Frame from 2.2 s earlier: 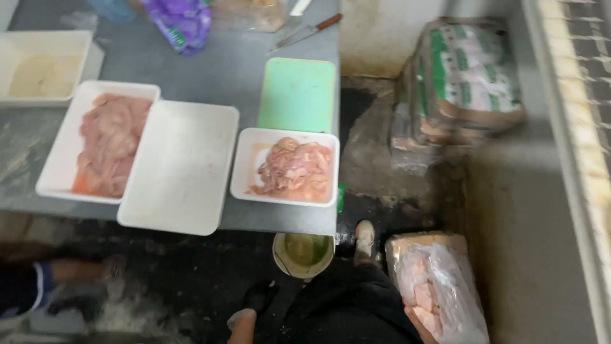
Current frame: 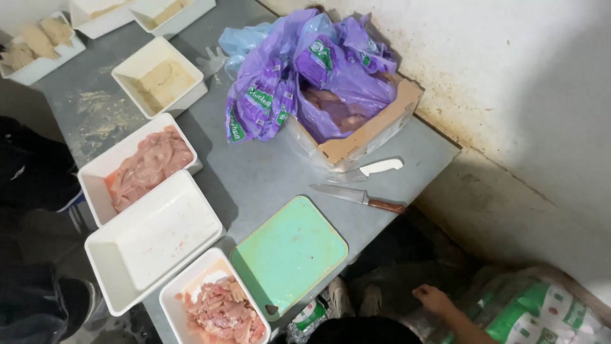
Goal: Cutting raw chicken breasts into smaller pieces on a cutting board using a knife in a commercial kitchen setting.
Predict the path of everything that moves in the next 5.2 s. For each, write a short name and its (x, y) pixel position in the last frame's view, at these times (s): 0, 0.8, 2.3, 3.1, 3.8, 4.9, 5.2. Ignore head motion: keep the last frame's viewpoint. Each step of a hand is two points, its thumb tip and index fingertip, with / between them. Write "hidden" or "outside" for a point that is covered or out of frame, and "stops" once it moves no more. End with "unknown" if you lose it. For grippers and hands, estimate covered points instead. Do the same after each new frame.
raw chicken breast: hidden hidden (306, 122) (290, 234) (291, 229) (302, 226) (302, 236)
left hand: (303, 335)/(295, 325) (357, 167)/(346, 148) (306, 124)/(291, 121) (298, 241)/(284, 235) (303, 233)/(288, 222) (299, 218)/(297, 216) (294, 222)/(295, 223)
right hand: (412, 286)/(415, 292) (457, 280)/(449, 272) (474, 205)/(473, 212) (450, 220)/(454, 224) (464, 244)/(464, 246) (430, 254)/(437, 253) (443, 254)/(446, 260)

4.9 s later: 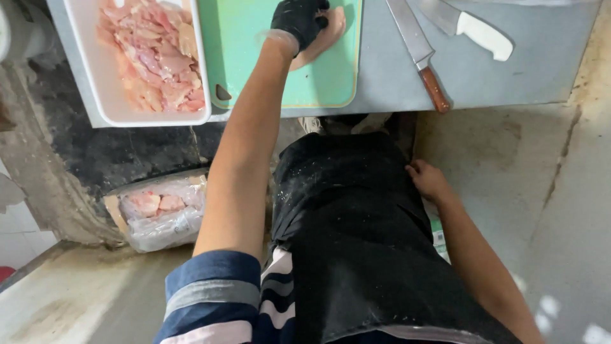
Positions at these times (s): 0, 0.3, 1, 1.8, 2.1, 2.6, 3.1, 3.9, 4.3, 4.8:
raw chicken breast: (319, 36) (309, 48) (300, 48) (300, 48) (304, 47) (304, 37) (296, 49) stops
left hand: (324, 23)/(323, 17) (314, 22)/(314, 24) outside (191, 63)/(168, 39) (313, 49)/(305, 20) (311, 42)/(291, 13) (274, 95)/(258, 70) (262, 93)/(247, 68) (263, 92)/(246, 67) (302, 85)/(305, 54)
right hand: (407, 170)/(411, 171) (419, 180)/(413, 182) (427, 164)/(425, 167) (448, 157)/(434, 163) (440, 175)/(427, 160) (493, 242)/(445, 211) (472, 146)/(456, 149) (429, 138)/(421, 143) (435, 167)/(424, 168) (409, 93)/(423, 82)

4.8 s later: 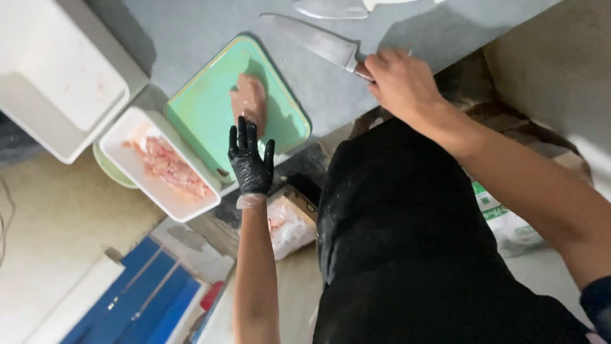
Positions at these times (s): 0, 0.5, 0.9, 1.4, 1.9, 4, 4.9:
wooden-handled chef's knife: (334, 51) (355, 92) (318, 126) (321, 134) (292, 104) (299, 167) (263, 127)
raw chicken breast: (249, 104) (249, 104) (262, 101) (281, 100) (277, 105) (274, 119) (256, 129)
left hand: (266, 136)/(248, 116) (261, 156)/(245, 136) (257, 106)/(256, 87) (281, 110)/(275, 89) (280, 114)/(272, 91) (282, 112)/(275, 101) (208, 104)/(202, 93)
right hand: (370, 81)/(375, 64) (375, 120)/(383, 120) (331, 153)/(336, 127) (334, 159)/(334, 132) (302, 126)/(299, 102) (314, 189)/(310, 163) (276, 150)/(271, 126)

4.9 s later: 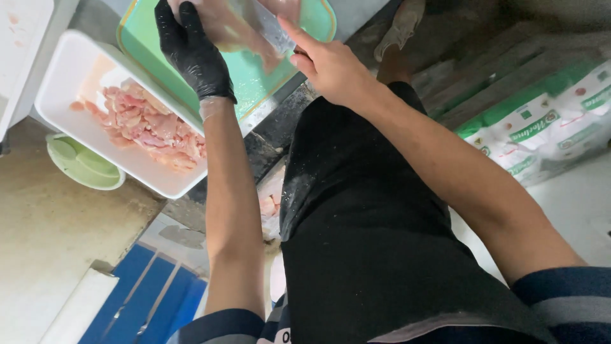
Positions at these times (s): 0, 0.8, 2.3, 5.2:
wooden-handled chef's knife: (274, 31) (316, 88) outside (306, 143)
raw chicken breast: (265, 31) (271, 7) outside (289, 47)
thin raw chicken slice: (215, 21) (114, 41) hidden hidden
left hand: (185, 7)/outside (82, 28)/(62, 12) (297, 21)/outside (283, 14)/(279, 19)
right hand: (299, 60)/(287, 21) (355, 122)/(342, 86) (347, 32)/outside (342, 163)/(321, 137)

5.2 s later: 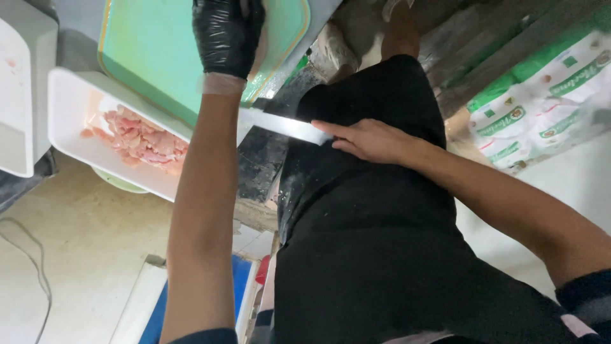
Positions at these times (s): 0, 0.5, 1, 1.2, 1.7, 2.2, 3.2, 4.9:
wooden-handled chef's knife: (300, 131) (321, 35) (262, 25) (280, 76) (340, 4) outside outside (307, 86)
raw chicken breast: (256, 33) (251, 30) (245, 27) (245, 27) (262, 9) outside outside hidden
thin raw chicken slice: hidden hidden (199, 29) (162, 40) (145, 22) stops
right hand: (341, 148)/(315, 123) (358, 74)/(346, 33) (289, 60)/(273, 14) (317, 106)/(299, 66) (368, 52)/(367, 3) (346, 14)/outside (328, 26)/outside (342, 119)/(323, 85)

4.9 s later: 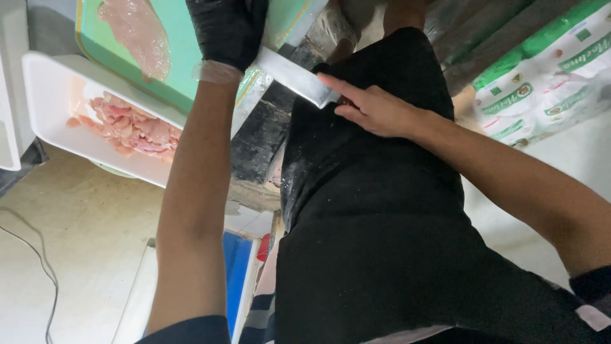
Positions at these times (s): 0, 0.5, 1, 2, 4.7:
wooden-handled chef's knife: (304, 83) (314, 61) (260, 35) (267, 52) hidden
thin raw chicken slice: hidden hidden (186, 18) (122, 43) hidden
right hand: (342, 117)/(320, 81) (358, 94)/(339, 60) (295, 74)/(279, 29) (315, 88)/(290, 42) unknown

